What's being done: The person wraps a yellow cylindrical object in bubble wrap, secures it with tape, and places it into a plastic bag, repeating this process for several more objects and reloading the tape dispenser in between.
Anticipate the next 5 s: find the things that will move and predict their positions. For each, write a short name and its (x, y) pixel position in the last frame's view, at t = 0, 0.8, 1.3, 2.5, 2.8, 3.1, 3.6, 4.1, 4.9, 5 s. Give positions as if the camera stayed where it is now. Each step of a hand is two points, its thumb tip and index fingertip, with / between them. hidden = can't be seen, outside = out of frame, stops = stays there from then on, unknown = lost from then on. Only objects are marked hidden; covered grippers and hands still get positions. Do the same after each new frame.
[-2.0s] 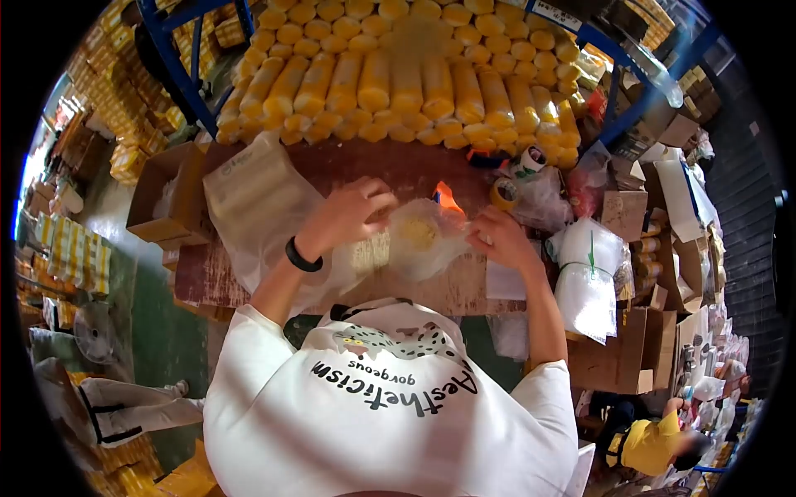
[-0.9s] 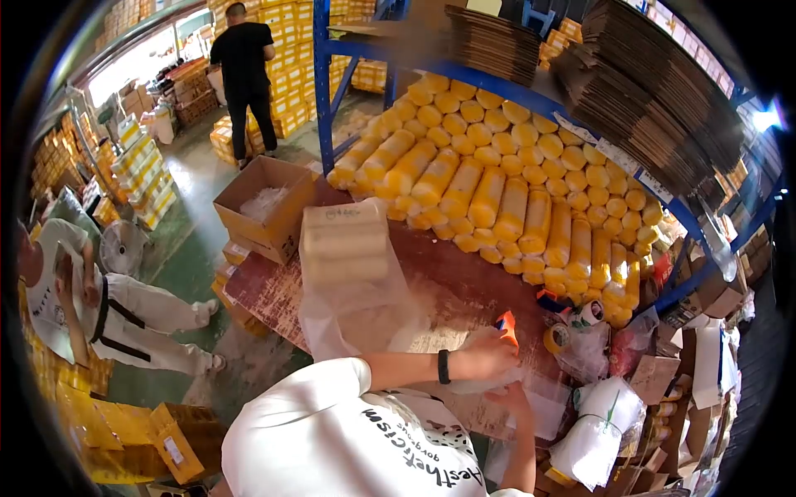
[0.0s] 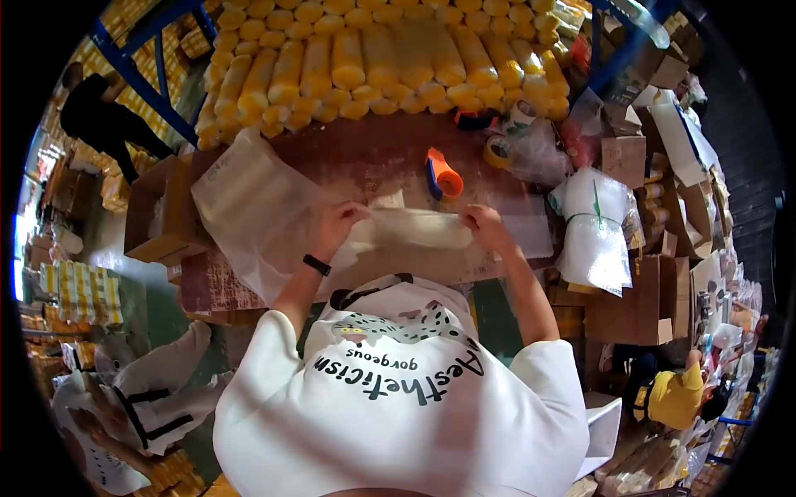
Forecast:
bubble-wrapped pale yellow cylinder: (415, 227) (431, 226) (432, 216) (438, 231) (444, 231) (446, 235) (424, 247) (440, 234) (428, 205) (428, 205)
orange and blue tape dispenser: (442, 175) (442, 175) (442, 175) (442, 175) (442, 175) (442, 175) (443, 173) (485, 199) (474, 221) (479, 224)
left hand: (363, 215)/(363, 213) (395, 212)/(392, 206) (406, 217)/(405, 199) (410, 249)/(421, 221) (422, 249)/(442, 221) (419, 245)/(439, 231) (413, 256)/(429, 239) (424, 236)/(427, 232) (440, 211)/(444, 203) (445, 202)/(445, 197)
right hand: (462, 219)/(465, 217) (478, 223)/(480, 213) (456, 225)/(452, 201) (474, 238)/(472, 220) (469, 244)/(467, 232) (469, 226)/(473, 220) (425, 183)/(433, 179) (469, 224)/(475, 204) (476, 242)/(479, 214) (477, 246)/(482, 217)

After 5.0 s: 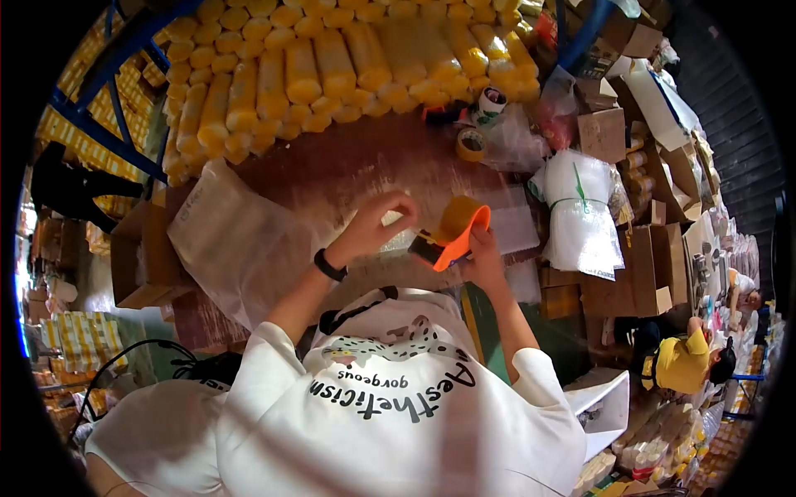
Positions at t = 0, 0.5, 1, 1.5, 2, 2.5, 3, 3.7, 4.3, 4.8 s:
bubble-wrapped pale yellow cylinder: (397, 234) (408, 244) (395, 247) (420, 232) stops
orange and blue tape dispenser: (455, 236) (509, 239) (480, 245) (450, 249) (444, 260) (441, 264) (407, 268) (436, 259) (459, 243) (453, 249)
left hand: (414, 221)/(414, 216) (422, 255)/(434, 226) (420, 253)/(428, 235) (414, 253)/(425, 232) (408, 241)/(412, 230) (406, 254)/(408, 250) (379, 240)/(380, 238) (428, 219)/(429, 220) (450, 211)/(447, 211) (447, 213)/(443, 218)
right hand: (457, 257)/(457, 227) (492, 256)/(495, 252) (471, 263)/(474, 253) (445, 275)/(456, 249) (438, 282)/(451, 262) (436, 287)/(446, 264) (413, 290)/(424, 278) (442, 278)/(437, 282) (465, 255)/(454, 254) (459, 259)/(451, 258)

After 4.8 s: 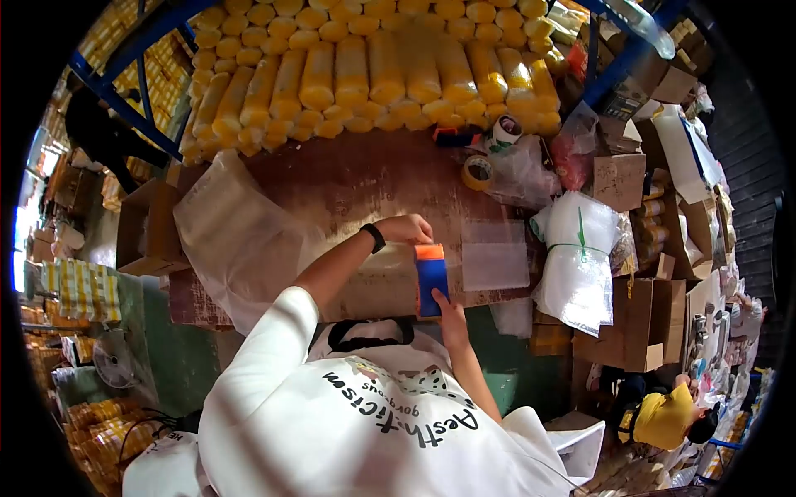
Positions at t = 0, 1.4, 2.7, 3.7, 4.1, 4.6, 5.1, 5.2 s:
bubble-wrapped pale yellow cylinder: (398, 260) (398, 260) (398, 260) (398, 242) (400, 215) (398, 191) (392, 215) (389, 207)
orange and blue tape dispenser: (432, 280) (430, 272) (429, 287) (423, 294) (427, 255) (423, 241) (422, 275) (422, 259)
left hand: (432, 243)/(428, 247) (427, 243)/(427, 240) (425, 245)/(425, 237) (394, 263)/(405, 227) (398, 237)/(406, 199) (387, 215)/(400, 179) (383, 243)/(393, 210) (388, 234)/(396, 194)
right hand: (435, 291)/(429, 288) (435, 286)/(431, 281) (430, 296)/(427, 297) (425, 301)/(422, 300) (430, 257)/(423, 260) (425, 243)/(419, 250) (424, 281)/(423, 284) (424, 262)/(418, 268)

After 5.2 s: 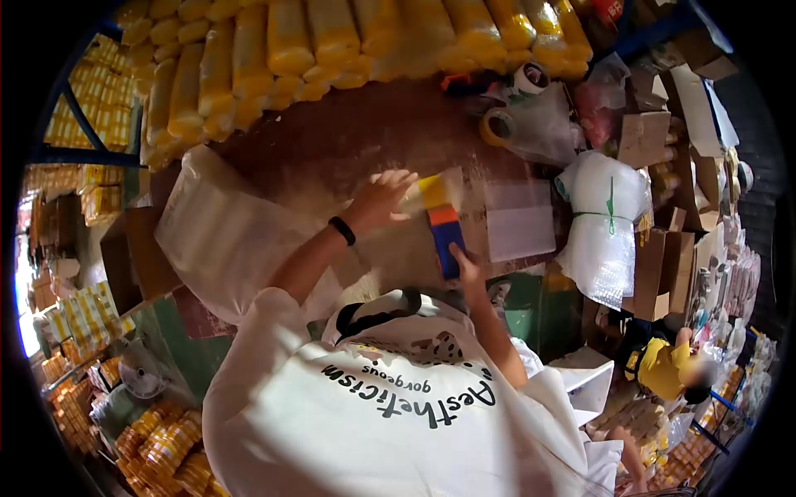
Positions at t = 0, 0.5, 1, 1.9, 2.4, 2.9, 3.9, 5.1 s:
bubble-wrapped pale yellow cylinder: (409, 196) (402, 174) (403, 150) (400, 151) (394, 211) (394, 211) (396, 207) (404, 205)
orange and blue tape dispenser: (448, 241) (444, 237) (434, 189) (444, 200) (434, 262) (374, 273) (380, 247) (377, 246)
left hand: (409, 221)/(413, 173) (390, 197)/(400, 154) (396, 180)/(418, 140) (393, 171)/(424, 135) (376, 232)/(390, 214) (361, 221)/(362, 219) (339, 197)/(354, 185) (352, 206)/(359, 191)
right hand: (452, 246)/(444, 250) (450, 238)/(445, 241) (436, 189)/(432, 206) (451, 187)/(461, 209) (440, 287)/(449, 273) (386, 304)/(400, 299) (383, 262)/(395, 272) (374, 249)/(369, 244)

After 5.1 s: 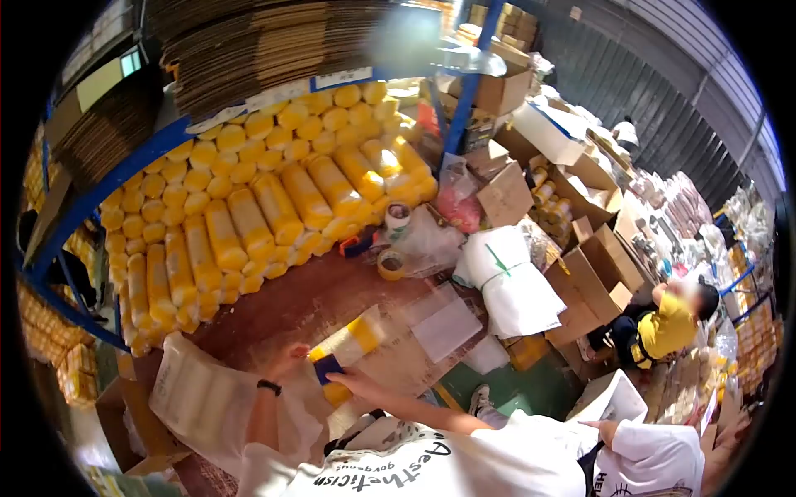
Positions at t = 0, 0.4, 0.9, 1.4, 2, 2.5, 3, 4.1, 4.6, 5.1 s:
orange and blue tape dispenser: (331, 374) (329, 364) (328, 356) (331, 357) (337, 371) (399, 380) (374, 418) (334, 395) (338, 389) (342, 384)
left hand: (306, 358)/(307, 347) (318, 371)/(308, 353) (311, 365)/(309, 357) (311, 364)/(307, 362) (312, 354)/(308, 343) (321, 414)/(322, 408) (309, 411)/(312, 407) (295, 357)/(294, 355) (311, 346)/(309, 343) (309, 349)/(302, 346)
right hand: (329, 375)/(325, 377) (324, 351)/(318, 359) (323, 341)/(319, 349) (331, 352)/(328, 359) (343, 367)/(341, 368) (414, 350)/(412, 362) (403, 426)/(406, 424) (336, 413)/(340, 408) unknown

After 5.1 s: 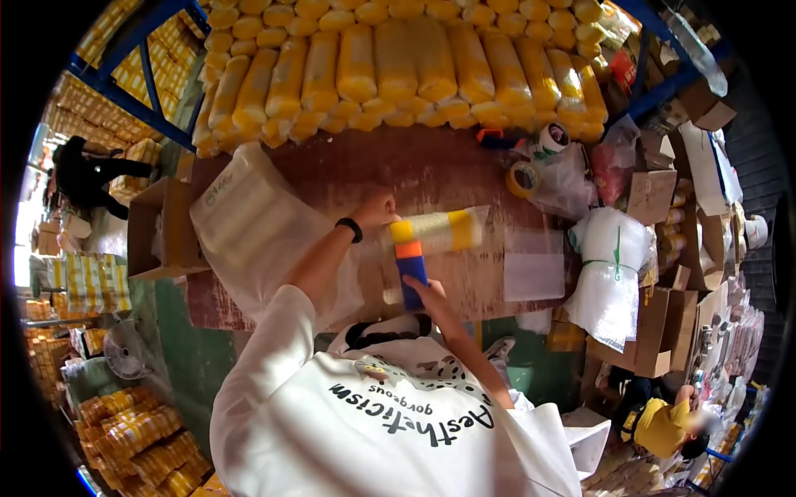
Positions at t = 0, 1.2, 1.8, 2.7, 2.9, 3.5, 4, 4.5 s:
bubble-wrapped pale yellow cylinder: (435, 232) (431, 215) (427, 199) (421, 199) (418, 195) (414, 174) (417, 190) (422, 197)
orange and blue tape dispenser: (412, 273) (411, 270) (409, 239) (419, 261) (413, 249) stops
left hand: (397, 218)/(391, 211) (386, 240)/(388, 201) (381, 229)/(387, 187) (390, 235)/(391, 204) (382, 225)/(381, 180) (381, 207)/(379, 167) (380, 223)/(383, 193) (381, 230)/(385, 196)
right hand: (406, 277)/(407, 287) (407, 271)/(407, 285) (404, 237)/(412, 251) (413, 257)/(419, 271) (410, 245)/(415, 261) (405, 242)/(410, 255) (405, 236)/(409, 248) (404, 242)/(405, 252)

